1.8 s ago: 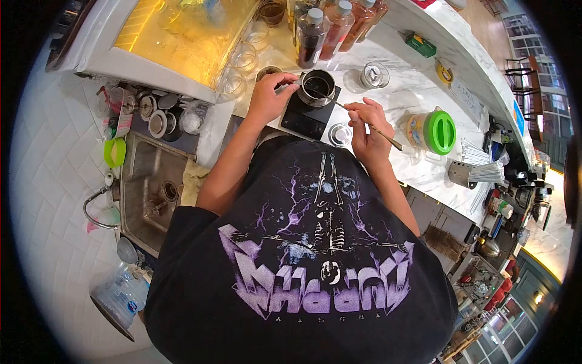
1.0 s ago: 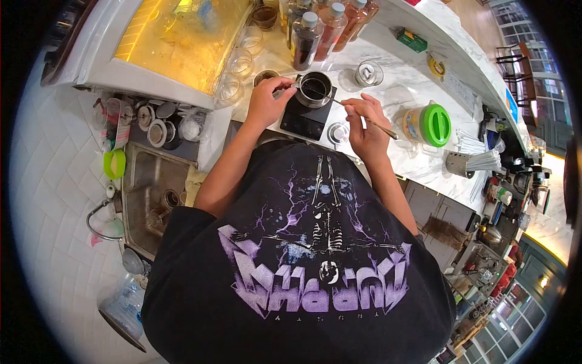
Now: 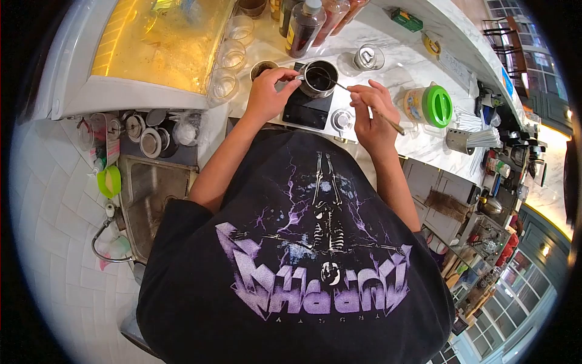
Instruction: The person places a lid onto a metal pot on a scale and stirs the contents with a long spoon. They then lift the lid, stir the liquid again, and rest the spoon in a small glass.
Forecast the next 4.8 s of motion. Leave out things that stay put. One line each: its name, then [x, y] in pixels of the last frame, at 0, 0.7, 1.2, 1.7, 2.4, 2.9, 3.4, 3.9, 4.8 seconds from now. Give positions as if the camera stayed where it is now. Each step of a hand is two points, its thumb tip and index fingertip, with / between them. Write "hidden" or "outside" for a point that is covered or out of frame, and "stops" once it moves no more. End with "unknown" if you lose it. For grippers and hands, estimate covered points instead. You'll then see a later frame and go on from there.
long metal bar spoon: [361, 100] [359, 101] [361, 108] [361, 104] [364, 103] [365, 111] [372, 103] [370, 100] [368, 104]
right hand: [352, 94]/[356, 99] [355, 96]/[358, 101] [354, 103]/[356, 106] [354, 100]/[357, 103] [358, 100]/[362, 103] [361, 105]/[363, 107] [367, 99]/[370, 102] stops

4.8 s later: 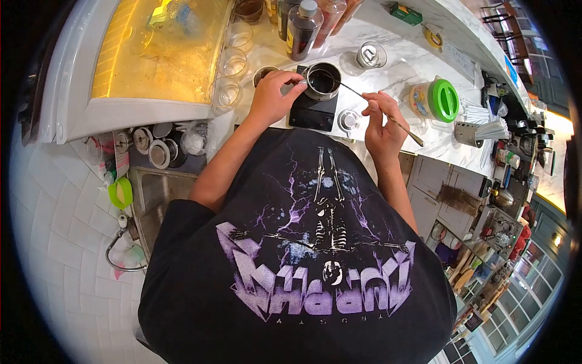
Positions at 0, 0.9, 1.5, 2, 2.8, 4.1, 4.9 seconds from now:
long metal bar spoon: [372, 105] [393, 105] [436, 102] [440, 73] [411, 55] [404, 119] [413, 128]
left hand: [304, 86]/[301, 79] [303, 96]/[297, 83] [355, 118]/[352, 105] [390, 102]/[389, 88] [379, 82]/[371, 69] [338, 139]/[333, 128] [352, 143]/[352, 120]
right hand: [368, 101]/[370, 103] [405, 107]/[399, 103] [457, 110]/[450, 109] [451, 72]/[446, 75] [422, 49]/[419, 54] [423, 116]/[419, 119] [433, 128]/[430, 131]

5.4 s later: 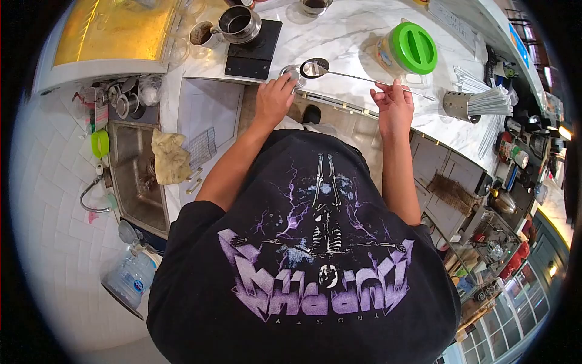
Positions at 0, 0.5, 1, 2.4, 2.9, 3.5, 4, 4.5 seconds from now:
long metal bar spoon: [368, 80] [369, 78] [363, 79] [354, 68] [352, 70] [358, 76] [360, 76] [374, 72]
small round metal lid: [292, 76] [292, 72] [304, 76] stops
left hand: [292, 96]/[295, 81] [286, 75]/[281, 74] [292, 80]/[286, 75] [292, 89]/[288, 84] [288, 86]/[285, 82] [289, 86]/[285, 82] [289, 85]/[286, 82] [255, 94]/[248, 89]
right hand: [397, 80]/[393, 85] [397, 81]/[394, 85] [384, 76]/[382, 81] [359, 60]/[358, 66] [366, 61]/[362, 68] [374, 72]/[370, 76] [375, 71]/[372, 76] [398, 74]/[394, 78]

